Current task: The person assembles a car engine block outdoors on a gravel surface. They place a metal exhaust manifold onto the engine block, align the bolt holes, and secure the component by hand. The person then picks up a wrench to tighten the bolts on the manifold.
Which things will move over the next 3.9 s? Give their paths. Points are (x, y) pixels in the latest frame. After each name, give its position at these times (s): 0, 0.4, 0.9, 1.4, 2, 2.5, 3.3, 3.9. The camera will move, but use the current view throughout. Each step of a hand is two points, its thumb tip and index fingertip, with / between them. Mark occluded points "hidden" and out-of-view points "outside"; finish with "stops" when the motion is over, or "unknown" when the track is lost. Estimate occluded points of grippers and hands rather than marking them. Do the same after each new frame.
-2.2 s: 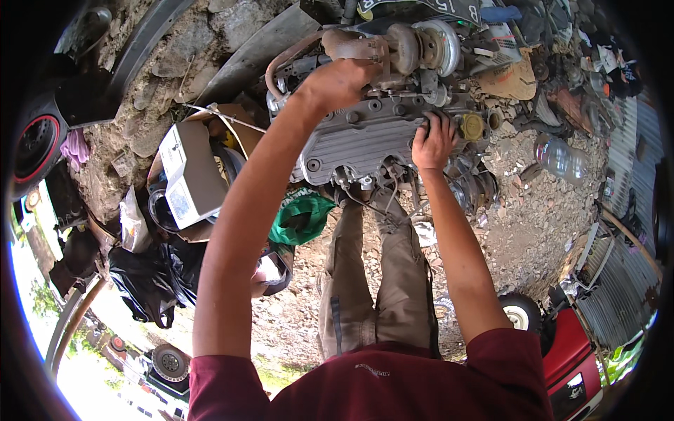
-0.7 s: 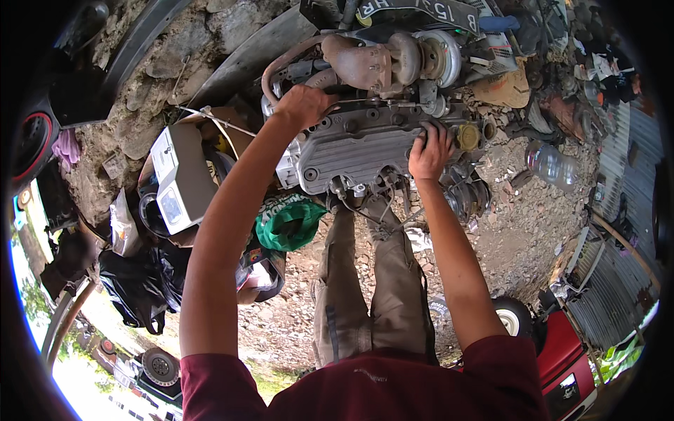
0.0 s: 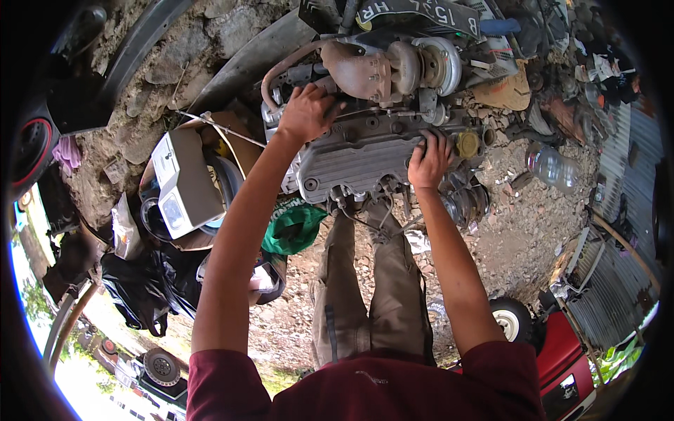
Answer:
metal socket wrench with long extension: (352, 109) (324, 117) (327, 118) (350, 112) (342, 104) (358, 110) (376, 111) (385, 112)
left hand: (337, 106)/(330, 102) (304, 86)/(302, 89) (314, 87)/(304, 82) (339, 121)/(338, 114) (320, 110)/(326, 105) (339, 118)/(339, 116) (356, 118)/(353, 121) (362, 124)/(361, 126)

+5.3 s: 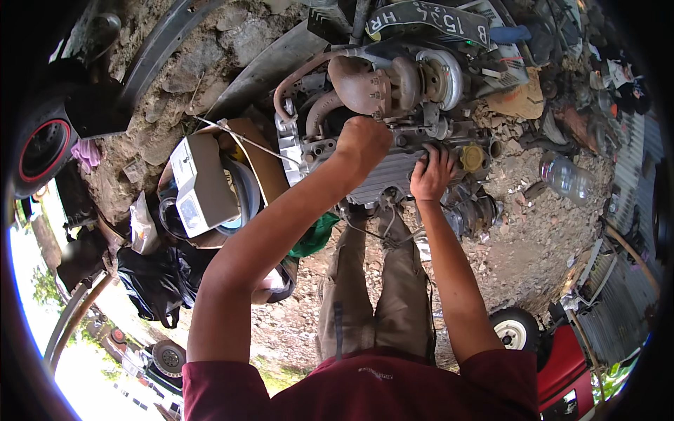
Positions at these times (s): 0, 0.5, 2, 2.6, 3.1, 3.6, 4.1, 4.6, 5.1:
metal socket wrench with long extension: (394, 127) (389, 126) (342, 130) (361, 126) (388, 125) (381, 126) (392, 126) (369, 126) (381, 126)
left hand: (370, 145)/(368, 147) (374, 139)/(365, 147) (327, 117)/(311, 111) (346, 124)/(350, 123) (375, 134)/(373, 136) (368, 136)/(365, 133) (373, 137)/(373, 136) (351, 129)/(350, 131) (364, 130)/(361, 131)

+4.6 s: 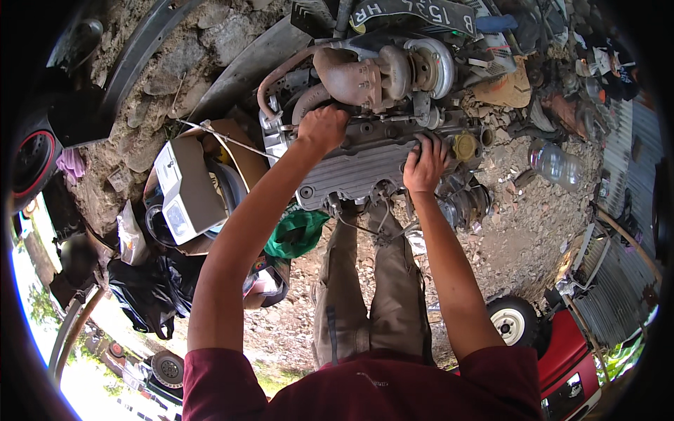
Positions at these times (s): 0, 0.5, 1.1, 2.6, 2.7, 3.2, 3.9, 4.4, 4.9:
metal socket wrench with long extension: (357, 119) (370, 118) (361, 119) (357, 127) (357, 127) (356, 122) (377, 118) (384, 116) (342, 123)
left hand: (339, 123)/(338, 125) (352, 124)/(350, 125) (344, 119)/(339, 121) (381, 130)/(380, 131) (382, 130)/(381, 131) (379, 128)/(378, 127) (349, 126)/(351, 125) (366, 119)/(361, 121) (327, 123)/(320, 125)

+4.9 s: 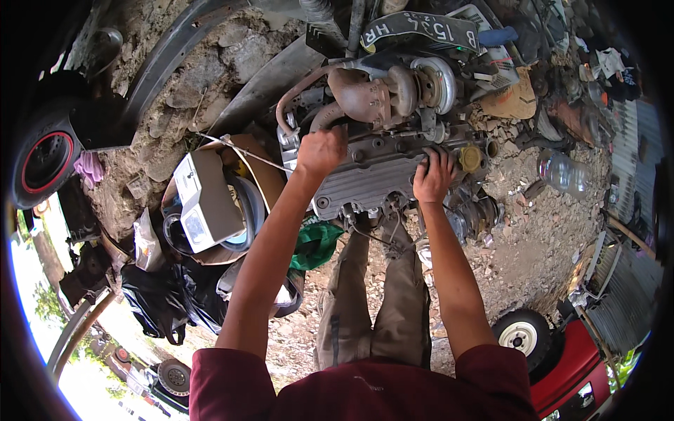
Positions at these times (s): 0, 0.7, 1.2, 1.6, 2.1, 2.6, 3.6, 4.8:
metal socket wrench with long extension: (356, 137) (341, 139) (330, 144) (330, 144) (354, 135) (359, 126) (353, 137) (400, 132)
left hand: (343, 137)/(336, 139) (325, 121)/(315, 129) (306, 121)/(303, 121) (303, 125)/(301, 121) (344, 127)/(339, 115) (345, 133)/(351, 126) (382, 144)/(382, 144) (377, 132)/(377, 127)

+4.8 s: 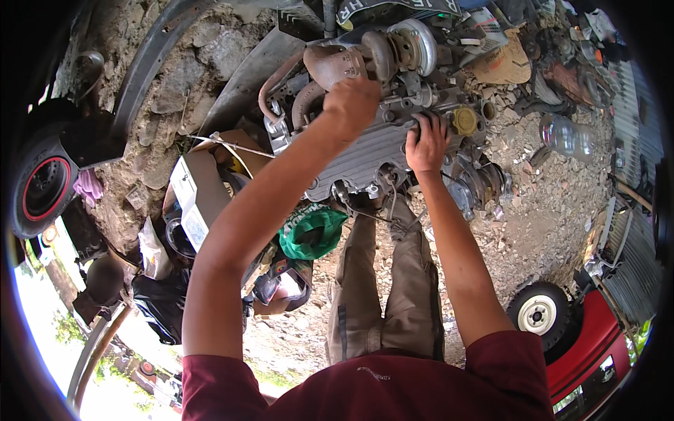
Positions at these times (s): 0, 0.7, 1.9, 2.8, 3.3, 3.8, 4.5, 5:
metal socket wrench with long extension: (383, 101) (371, 99) (321, 126) (315, 119) (319, 115) (332, 108) (343, 105) (363, 100)
left hand: (359, 104)/(359, 100) (352, 99)/(346, 86) (292, 116)/(289, 109) (289, 103)/(287, 96) (290, 98)/(284, 95) (327, 118)/(314, 110) (332, 110)/(318, 111) (345, 107)/(343, 98)

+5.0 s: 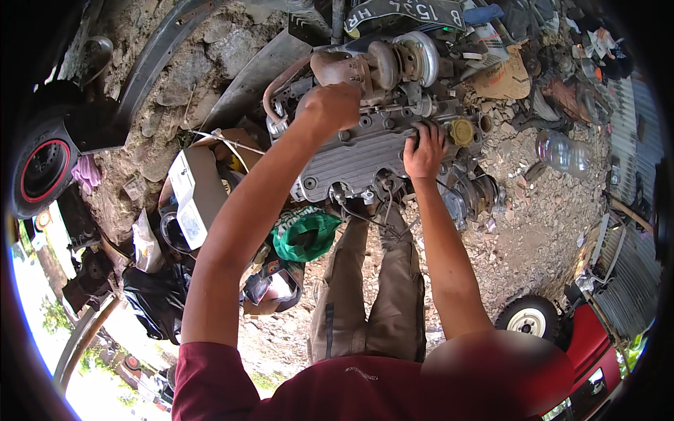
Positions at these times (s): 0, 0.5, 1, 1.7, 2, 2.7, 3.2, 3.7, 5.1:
metal socket wrench with long extension: (364, 106) (385, 106) (388, 109) (373, 109) (337, 136) (335, 114) (363, 112) (346, 111) (343, 118)
left hand: (347, 112)/(345, 104) (368, 103)/(364, 104) (365, 116)/(361, 112) (361, 129)/(354, 125) (328, 150)/(320, 152) (328, 121)/(312, 126) (345, 120)/(340, 119) (335, 114)/(325, 119) (332, 126)/(326, 127)

